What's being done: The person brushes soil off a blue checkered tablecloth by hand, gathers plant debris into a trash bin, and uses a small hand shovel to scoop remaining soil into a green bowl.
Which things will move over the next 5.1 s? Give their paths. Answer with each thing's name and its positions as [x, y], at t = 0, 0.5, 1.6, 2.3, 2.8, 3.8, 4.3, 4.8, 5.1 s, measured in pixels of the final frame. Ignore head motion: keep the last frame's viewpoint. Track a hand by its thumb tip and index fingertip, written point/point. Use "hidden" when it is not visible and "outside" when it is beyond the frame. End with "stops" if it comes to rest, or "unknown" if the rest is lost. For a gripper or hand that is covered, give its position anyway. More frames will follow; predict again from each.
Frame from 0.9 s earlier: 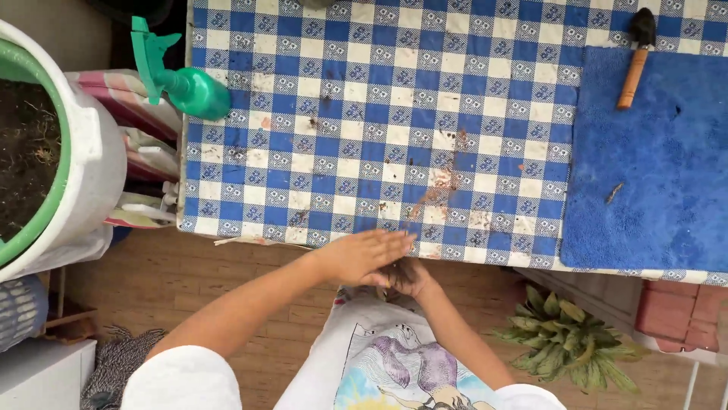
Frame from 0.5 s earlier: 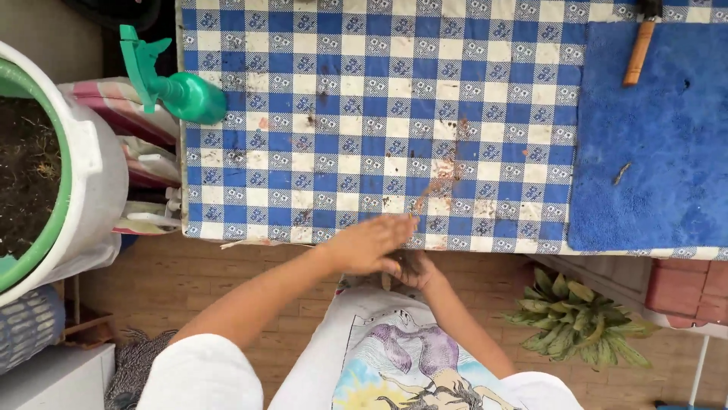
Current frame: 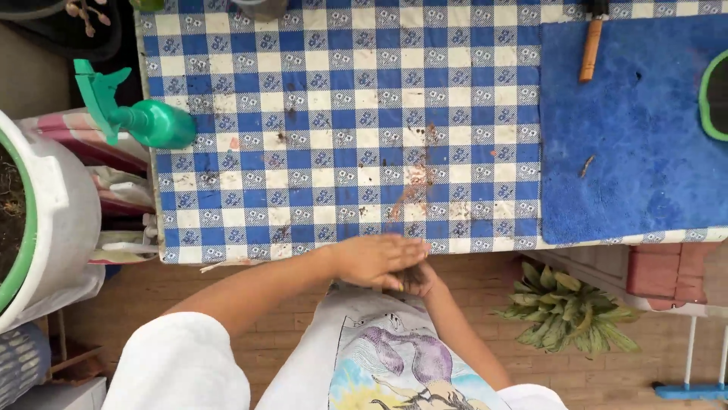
handful of dark soil crumbs: [414, 276] [416, 279] [469, 270] [507, 286] [384, 251] hidden hidden hidden hidden
left hand: [400, 279]/[422, 240] [415, 267]/[432, 224] [488, 223]/[497, 178] [521, 308]/[533, 282] [167, 380]/[216, 309] outside outside outside outside
right hand: [406, 241]/[382, 245] [412, 246]/[386, 253] [465, 237]/[437, 244] [502, 253]/[478, 252] [368, 232]/[337, 239] outside outside outside outside

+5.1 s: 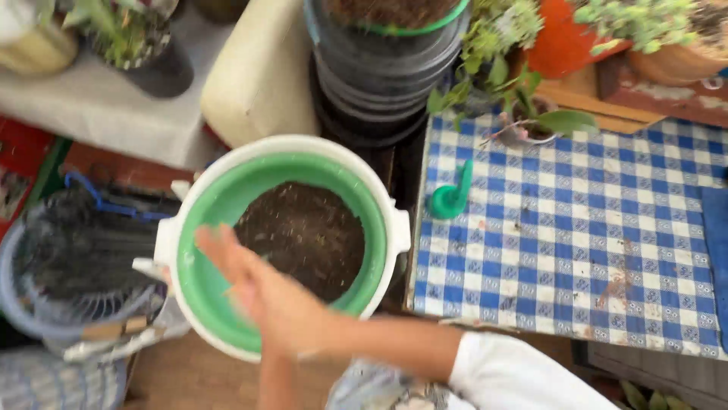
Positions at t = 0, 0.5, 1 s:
left hand: [220, 297]/[216, 229] [412, 231]/[471, 221] outside
right hand: [239, 294]/[226, 251] [474, 280]/[459, 228] outside

